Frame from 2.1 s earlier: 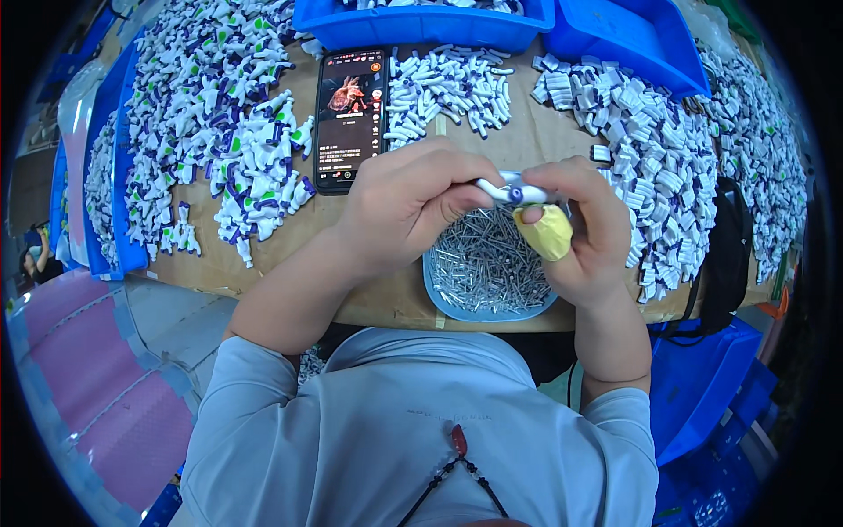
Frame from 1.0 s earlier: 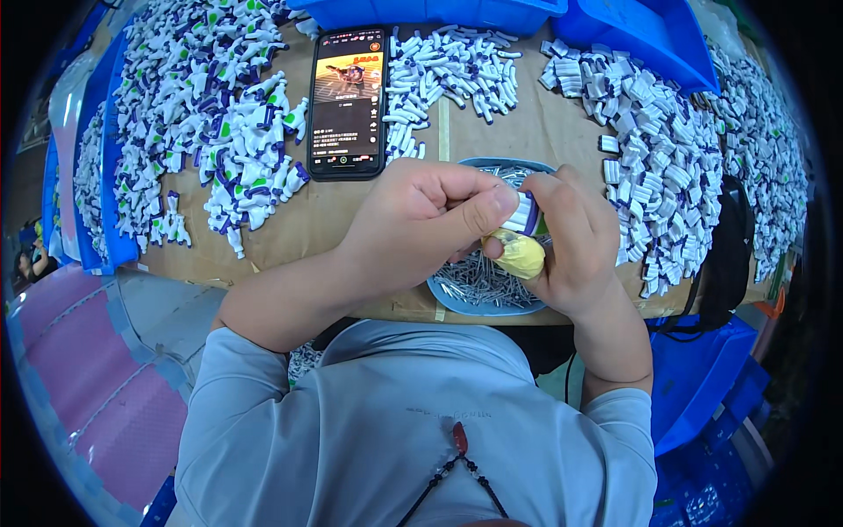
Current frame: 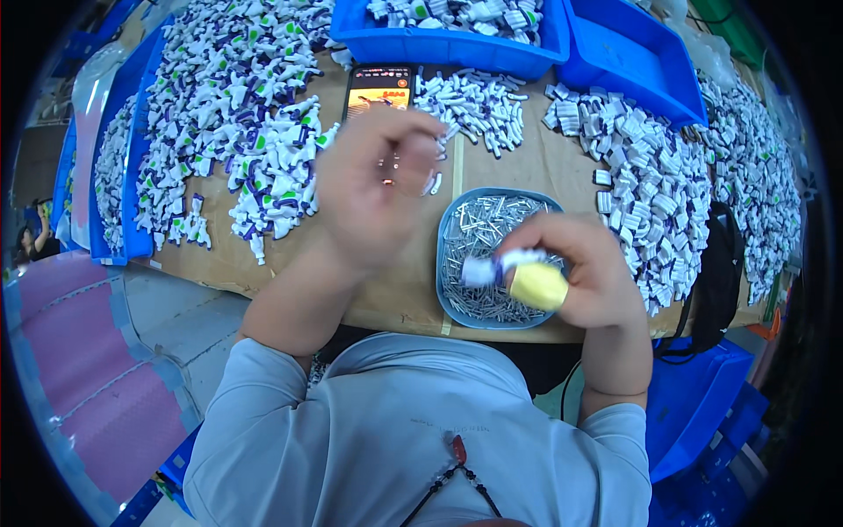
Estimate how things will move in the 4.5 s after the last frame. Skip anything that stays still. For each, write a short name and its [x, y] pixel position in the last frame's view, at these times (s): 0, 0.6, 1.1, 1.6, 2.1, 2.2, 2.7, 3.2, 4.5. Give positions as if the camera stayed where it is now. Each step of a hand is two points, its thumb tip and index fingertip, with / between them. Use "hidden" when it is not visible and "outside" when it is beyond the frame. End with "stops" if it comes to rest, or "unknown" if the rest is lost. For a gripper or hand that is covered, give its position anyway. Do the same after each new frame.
white toy body with green spot and purple edge: hidden hidden [270, 100] [512, 145] [508, 203] [519, 200] [513, 192] [524, 180] [516, 172]
left hand: [443, 144]/[442, 135] [297, 137]/[289, 114] [279, 104]/[277, 86] [519, 157]/[526, 137] [506, 204]/[512, 189] [512, 214]/[516, 197] [506, 213]/[503, 193] [517, 207]/[507, 185] [502, 199]/[500, 178]
right hand: [522, 270]/[510, 230] [682, 506]/outside outside [508, 306]/[490, 287] [505, 283]/[478, 260] [506, 280]/[485, 260] [504, 270]/[490, 248] [507, 257]/[501, 238] [530, 210]/[523, 187]

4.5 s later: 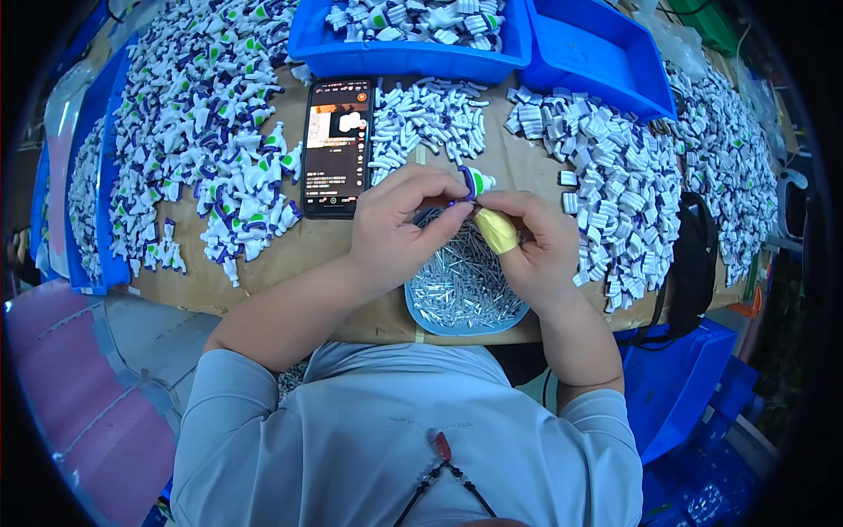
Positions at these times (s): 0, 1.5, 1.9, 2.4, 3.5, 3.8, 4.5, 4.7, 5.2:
white toy body with green spot and purple edge: [477, 183] [475, 183] [471, 183] [492, 181] [558, 151] [568, 170] [565, 188] [566, 196] [523, 226]
ribbed white and purple plastic piece: hidden hidden hidden hidden hidden [518, 194] [504, 208] [505, 205] [465, 220]
small white peg with purple tip: hidden hidden hidden hidden hidden [421, 165] [432, 167] [435, 164] [460, 195]
thin metal pin: [476, 203] [478, 203] [468, 218] hidden hidden [562, 197] [559, 218] [560, 226] [519, 256]
left hand: [464, 211]/[462, 191] [460, 212]/[459, 194] [462, 212]/[461, 196] [451, 205]/[450, 192] [428, 179]/[430, 165] [418, 175]/[420, 157] [425, 174]/[424, 163] [433, 171]/[433, 160] [451, 195]/[473, 194]
right hand: [493, 219]/[485, 197] [502, 224]/[489, 206] [495, 233]/[481, 213] [497, 213]/[503, 155] [537, 198]/[560, 138] [537, 206]/[571, 146] [538, 232]/[566, 154] [542, 239]/[568, 156] [488, 271]/[519, 184]

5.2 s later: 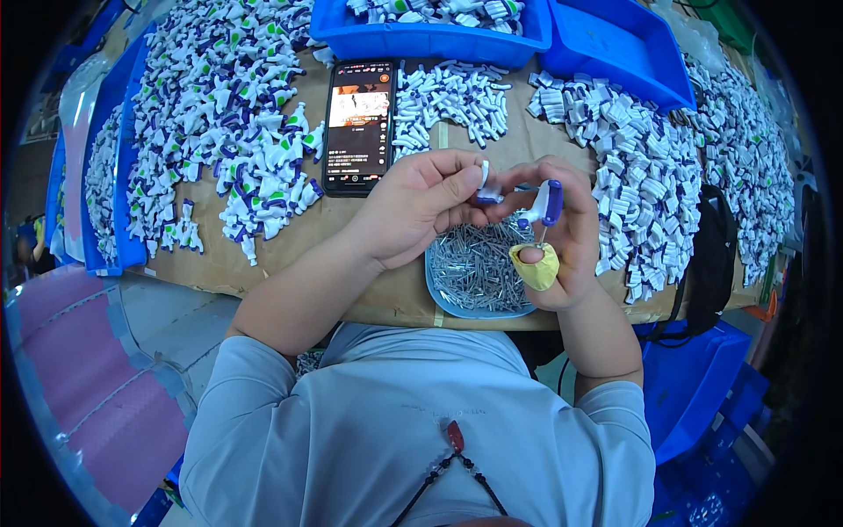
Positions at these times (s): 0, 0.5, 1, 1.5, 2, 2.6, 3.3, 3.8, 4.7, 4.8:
white toy body with green spot and purple edge: [547, 203] [511, 187] [522, 184] [510, 191] [508, 198] [521, 206] [516, 244] [515, 246] [521, 208] [521, 213]
ribbed white and purple plastic piece: [489, 196] [483, 205] hidden hidden hidden [495, 201] [496, 246] [496, 247] [491, 206] [491, 211]
small white peg with purple tip: [483, 173] [492, 182] [503, 186] [476, 179] hidden hidden hidden hidden [506, 190] [506, 191]
left hand: [475, 172]/[497, 173] [483, 177]/[498, 182] [485, 191]/[494, 175] [481, 191]/[486, 171] [470, 190]/[482, 175] [479, 197]/[488, 188] [487, 233]/[478, 259] [495, 225]/[500, 259] [491, 217]/[489, 198] [490, 220]/[489, 199]
right hand: [511, 248]/[543, 160] [501, 213]/[497, 169] [507, 209]/[508, 170] [496, 216]/[509, 177] [498, 221]/[506, 186] [495, 231]/[497, 181] [493, 296]/[499, 218] [487, 313]/[491, 222] [510, 229]/[523, 190] [509, 233]/[523, 196]

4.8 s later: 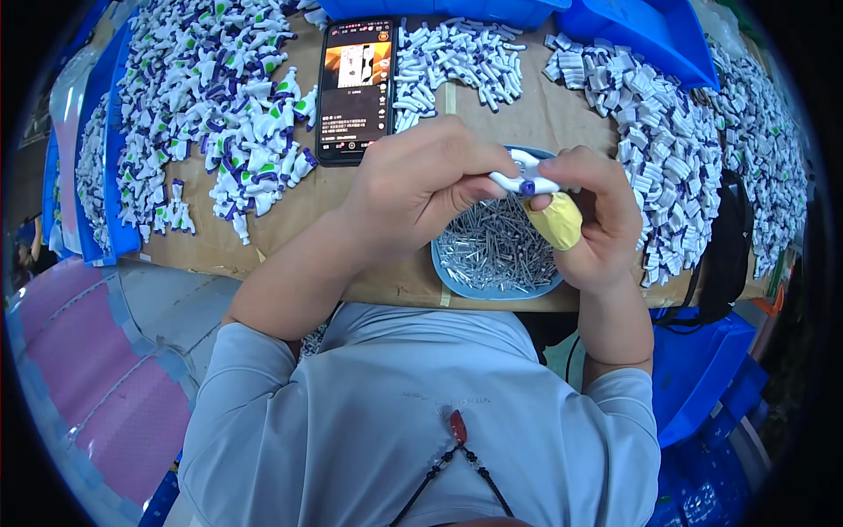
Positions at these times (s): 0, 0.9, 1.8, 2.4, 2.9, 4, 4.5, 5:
white toy body with green spot and purple edge: [540, 186] [530, 227] hidden hidden hidden hidden hidden hidden
ribbed white and purple plastic piece: [506, 182] [516, 223] hidden hidden hidden hidden hidden hidden
white toy body with green spot and purple edge: hidden hidden hidden hidden [254, 52] [505, 91] [507, 103] [481, 101]
ribbed white and purple plastic piece: hidden hidden hidden hidden [488, 239] [561, 202] [496, 206] [481, 194]
thin metal pin: hidden hidden hidden hidden hidden hidden [470, 271] [480, 289]
left hand: [505, 192]/[504, 168] [516, 207]/[519, 229] [490, 163]/[479, 153] [276, 109]/[260, 85] [255, 57]/[251, 53] [460, 92]/[479, 96] [470, 105]/[498, 131] [453, 103]/[487, 116]
right hand: [526, 209]/[543, 166] [477, 248]/[522, 191] [610, 67]/[601, 5] [563, 143]/[548, 122] [521, 247]/[481, 235] [534, 230]/[519, 210] [512, 202]/[459, 215] [567, 210]/[472, 189]

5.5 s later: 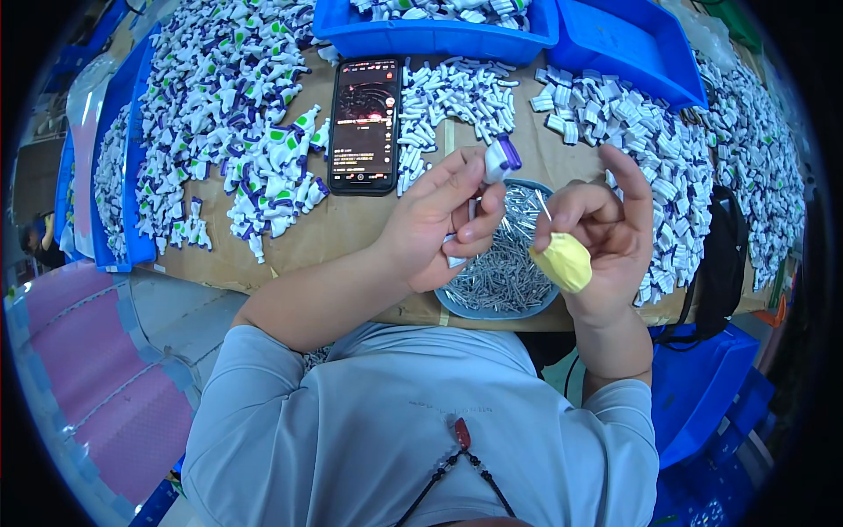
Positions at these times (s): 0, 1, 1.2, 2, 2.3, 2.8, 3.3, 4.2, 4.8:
white toy body with green spot and purple edge: [501, 158] [519, 190] [523, 196] [526, 190] [511, 201] [502, 208] [505, 199] [467, 244] [473, 239]
ribbed white and purple plastic piece: [454, 250] hidden hidden [444, 236] [445, 244] hidden hidden hidden hidden
small white peg with purple tip: hidden hidden hidden [450, 169] [463, 175] [474, 191] [482, 196] [433, 220] [439, 221]
thin metal pin: [544, 206] hidden hidden hidden [501, 203] [492, 212] [475, 223] [447, 239] [455, 234]
left hand: [468, 157]/[484, 168] [484, 186]/[500, 181] [487, 186]/[497, 180] [459, 182]/[451, 125] [471, 188]/[458, 116] [481, 204]/[471, 137] [475, 208]/[483, 136] [347, 140]/[416, 124] [365, 136]/[409, 125]
right hand: [538, 254]/[601, 142] [536, 227]/[560, 162] [532, 231]/[535, 213] [524, 222]/[527, 156] [503, 230]/[507, 178] [491, 241]/[502, 198] [498, 227]/[502, 187] [462, 271]/[466, 226] [466, 263]/[475, 218]

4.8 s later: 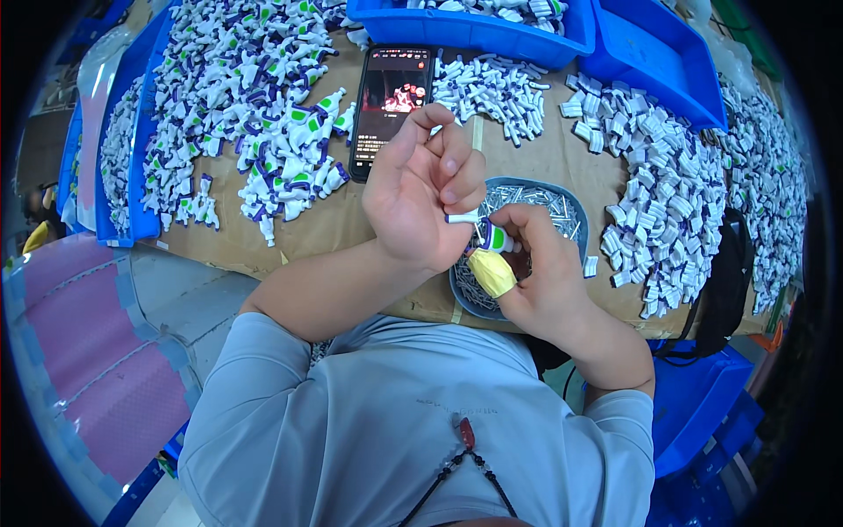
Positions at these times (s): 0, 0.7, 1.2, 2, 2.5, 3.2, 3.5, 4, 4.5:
white toy body with green spot and purple edge: [495, 238] [551, 226] [560, 227] [559, 240] [547, 211] [557, 245] [552, 229] [540, 233] [548, 216]
ribbed white and purple plastic piece: hidden [530, 221] [538, 225] [541, 238] [531, 207] [530, 233] [529, 214] [531, 229] [536, 214]
small white peg with purple tip: [462, 217] hidden hidden hidden hidden [549, 217] hidden hidden hidden
left hand: [398, 124]/[444, 117] [512, 210]/[541, 198] [531, 202]/[535, 230] [539, 215]/[544, 250] [531, 210]/[521, 212] [532, 249]/[526, 227] [531, 222]/[527, 217] [535, 207]/[540, 227] [534, 206]/[536, 213]
right hand: [485, 262]/[499, 218] [521, 240]/[533, 194] [529, 269]/[550, 197] [511, 291]/[540, 211] [520, 227]/[540, 193] [531, 266]/[552, 228] [515, 256]/[541, 214] [500, 248]/[543, 201] [517, 232]/[548, 193]

